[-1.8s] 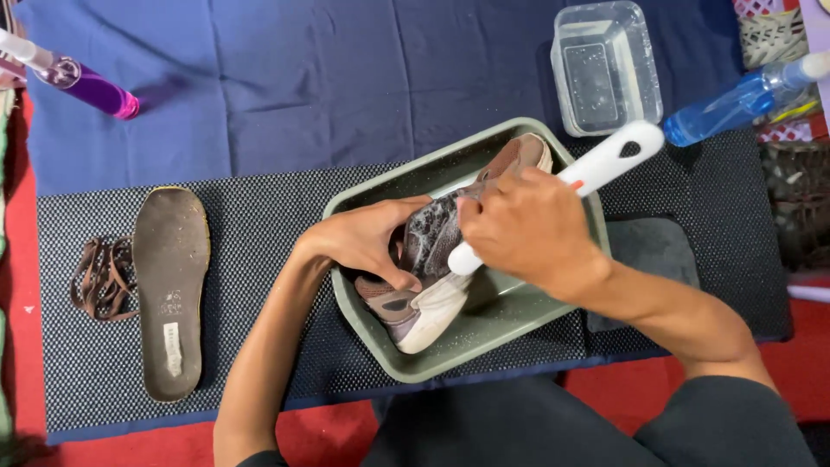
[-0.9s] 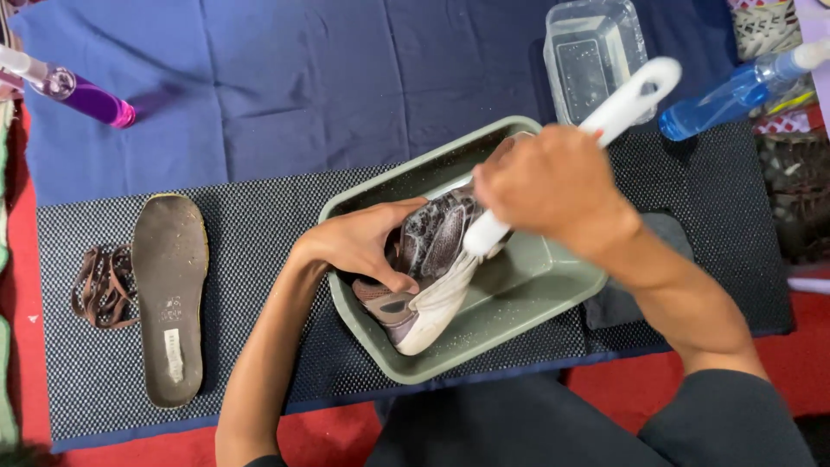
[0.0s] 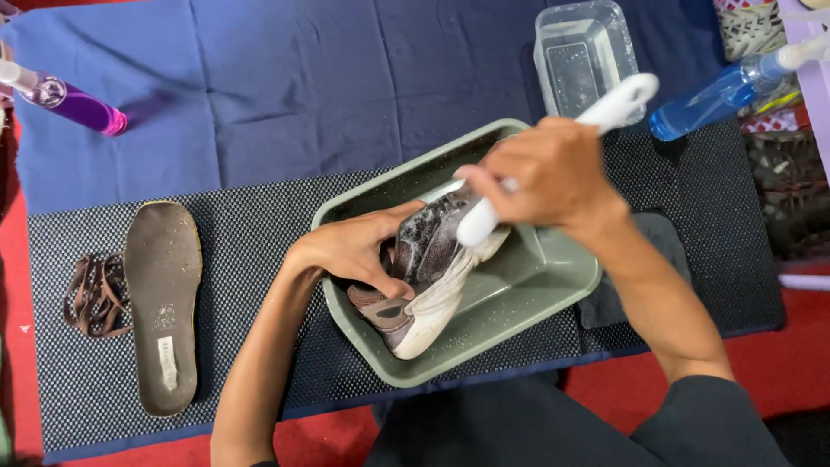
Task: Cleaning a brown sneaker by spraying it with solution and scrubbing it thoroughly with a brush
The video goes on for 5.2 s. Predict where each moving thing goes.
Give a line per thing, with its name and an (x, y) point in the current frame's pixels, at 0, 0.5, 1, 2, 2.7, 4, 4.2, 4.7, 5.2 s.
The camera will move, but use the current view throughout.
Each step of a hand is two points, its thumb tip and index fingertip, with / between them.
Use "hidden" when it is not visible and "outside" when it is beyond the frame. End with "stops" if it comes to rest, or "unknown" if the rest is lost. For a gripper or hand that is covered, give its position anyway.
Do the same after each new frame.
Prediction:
white scrub brush: (555, 161) (551, 128) (515, 149) (540, 134) (532, 111) (512, 135) (517, 121) (531, 117) (530, 109)
left hand: (407, 299)/(444, 240) (408, 300)/(428, 258) (413, 305)/(442, 179) (439, 305)/(456, 243) (433, 303)/(450, 238) (426, 300)/(441, 247) stops
right hand: (471, 169)/(510, 182) (484, 141)/(514, 154) (458, 177)/(490, 184) (480, 144)/(510, 161) (470, 126)/(506, 137) (464, 164)/(498, 168) (461, 144)/(495, 152) (479, 137)/(514, 147) (471, 127)/(508, 135)

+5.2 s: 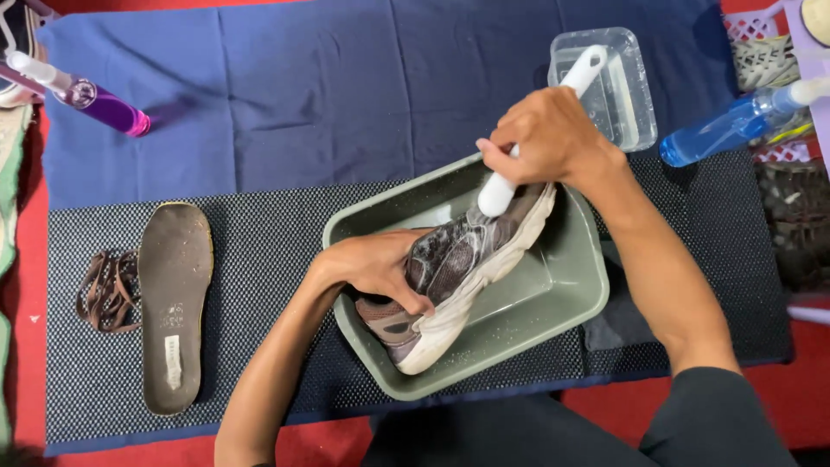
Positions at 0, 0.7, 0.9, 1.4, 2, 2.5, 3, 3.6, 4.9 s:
brown sneaker: (459, 265) (456, 267) (453, 270) (455, 270) (448, 280) (436, 280) (429, 286) (440, 294) (429, 285)
white scrub brush: (542, 131) (523, 168) (519, 162) (516, 158) (502, 186) (502, 188) (511, 210) (530, 187) (512, 230)
left hand: (428, 312)/(446, 262) (430, 311)/(448, 264) (430, 311)/(449, 267) (431, 316)/(450, 258) (432, 315)/(437, 263) (434, 323)/(424, 269) (420, 339)/(423, 285) (406, 347)/(398, 302) (415, 349)/(412, 298)
right hand: (484, 146)/(520, 156) (471, 190)/(509, 199) (464, 180)/(499, 192) (461, 177)/(496, 186) (442, 209)/(482, 221) (428, 213)/(467, 227) (429, 234)/(465, 249) (439, 205)/(473, 220) (439, 249)/(468, 262)

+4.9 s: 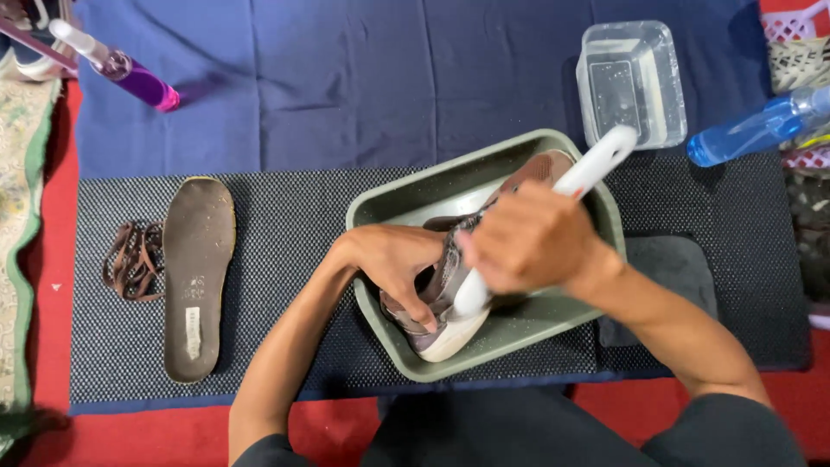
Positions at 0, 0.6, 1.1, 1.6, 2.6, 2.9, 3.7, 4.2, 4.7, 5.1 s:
brown sneaker: (454, 272) (471, 262) (482, 259) (490, 251) (490, 253) (478, 255) (465, 255) (465, 253) (473, 254) (474, 253)
white scrub brush: (545, 221) (577, 206) (607, 213) (701, 149) (699, 134) (608, 200) (547, 221) (569, 222) (591, 205) (595, 205)
left hand: (437, 334)/(436, 284) (433, 334)/(453, 284) (428, 331)/(451, 282) (433, 329)/(435, 288) (434, 328)/(460, 282) (437, 333)/(472, 276) (437, 327)/(459, 273) (445, 335)/(466, 274) (437, 330)/(463, 269) (439, 332)/(469, 265)
right hand: (470, 235)/(497, 250) (510, 209)/(539, 228) (524, 214)/(559, 231) (640, 106)/(660, 124) (651, 99)/(665, 116) (541, 211)/(558, 212) (459, 254)/(503, 259) (471, 240)/(511, 255) (490, 216)/(528, 235) (500, 218)/(536, 233)

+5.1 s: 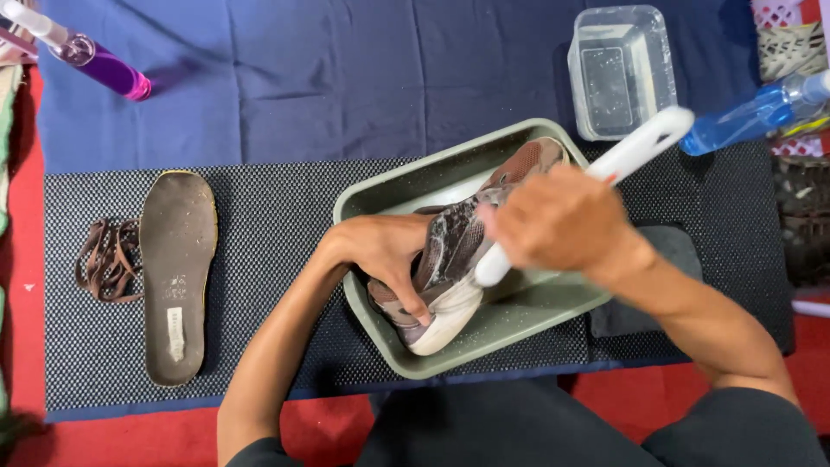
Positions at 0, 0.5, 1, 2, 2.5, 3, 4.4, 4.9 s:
brown sneaker: (460, 244) (464, 245) (467, 242) (469, 249) (491, 256) (491, 255) (478, 261) (475, 261)
white scrub brush: (584, 192) (577, 201) (574, 182) (589, 145) (622, 158) (583, 168) (579, 162) (585, 182)
left hand: (427, 326)/(455, 256) (423, 325)/(454, 260) (427, 326)/(453, 260) (442, 313)/(488, 231) (482, 325)/(493, 257) (494, 333)/(483, 255) (484, 344)/(461, 269) (485, 348)/(466, 267)
right hand: (487, 207)/(524, 222) (490, 213)/(522, 231) (485, 201)/(526, 217) (510, 151)/(550, 173) (542, 158)/(577, 184) (524, 171)/(558, 190) (495, 174)/(539, 194) (494, 199)/(534, 217)

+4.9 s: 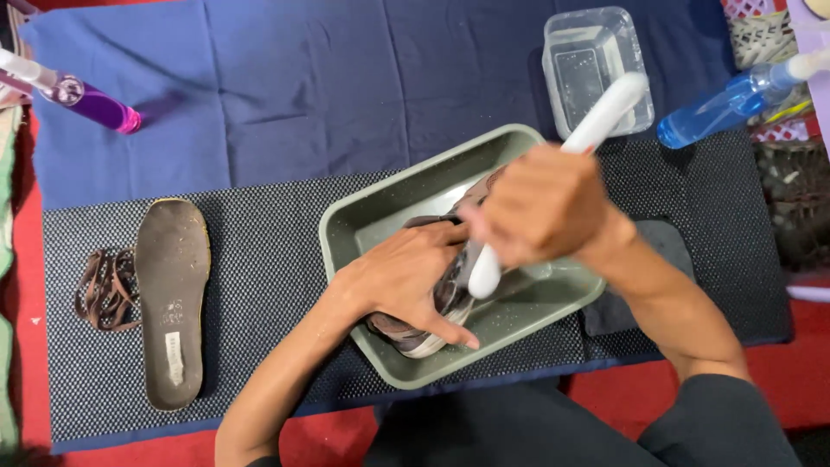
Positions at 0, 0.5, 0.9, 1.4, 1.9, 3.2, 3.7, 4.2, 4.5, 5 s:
brown sneaker: (459, 266) (461, 264) (455, 266) (457, 264) (478, 251) (467, 236) (465, 237) (453, 237) stops
white scrub brush: (558, 182) (564, 206) (557, 212) (561, 200) (657, 131) (652, 167) stops
blue spray bottle: (733, 102) (733, 102) (733, 102) (733, 102) (733, 102) (733, 102) (748, 94) (630, 294) (558, 291) (594, 269)
left hand: (472, 351)/(451, 272) (466, 351)/(445, 274) (462, 351)/(458, 276) (463, 351)/(449, 271) (457, 343)/(475, 254) (444, 320)/(456, 241) (441, 314)/(460, 245) (429, 318)/(453, 253) stops
right hand: (467, 204)/(509, 220) (472, 226)/(512, 239) (455, 239)/(496, 251) (452, 219)/(496, 234) (618, 130)/(649, 106) (673, 140)/(673, 120) (775, 36)/outside (564, 321)/(574, 257) (494, 335)/(529, 283) (539, 310)/(547, 255)

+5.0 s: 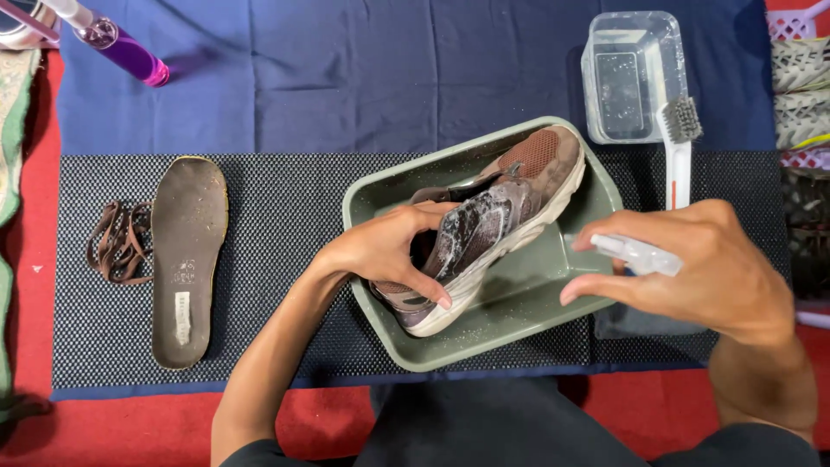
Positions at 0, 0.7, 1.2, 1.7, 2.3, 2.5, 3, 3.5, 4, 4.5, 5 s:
brown sneaker: (480, 228) (485, 228) (490, 227) (488, 224) (482, 227) (477, 228) (477, 227) (471, 227) (473, 230) (465, 228) (462, 235)
white scrub brush: (678, 166) (678, 166) (678, 166) (681, 173) (623, 204) (584, 188) (604, 222) (539, 217) (539, 213) (539, 193) (528, 172)
blue spray bottle: (655, 262) (816, 184) (771, 94) (758, 98) stops
left hand: (449, 307)/(479, 240) (454, 306)/(480, 241) (455, 309)/(479, 241) (454, 302)/(479, 245) (450, 306)/(476, 250) (448, 309)/(476, 246) (434, 299)/(465, 236) (424, 310)/(407, 270) (417, 310)/(422, 267) (421, 309)/(412, 274) (412, 313)/(427, 264)
right hand: (565, 306)/(580, 252) outside (792, 32)/outside (665, 179)/(690, 166) (591, 174)/(601, 201) (494, 176)/(540, 199) (550, 244)/(597, 222) (472, 266)/(524, 228) (461, 276)/(522, 228) (457, 261)/(521, 213) (447, 240)/(518, 193)

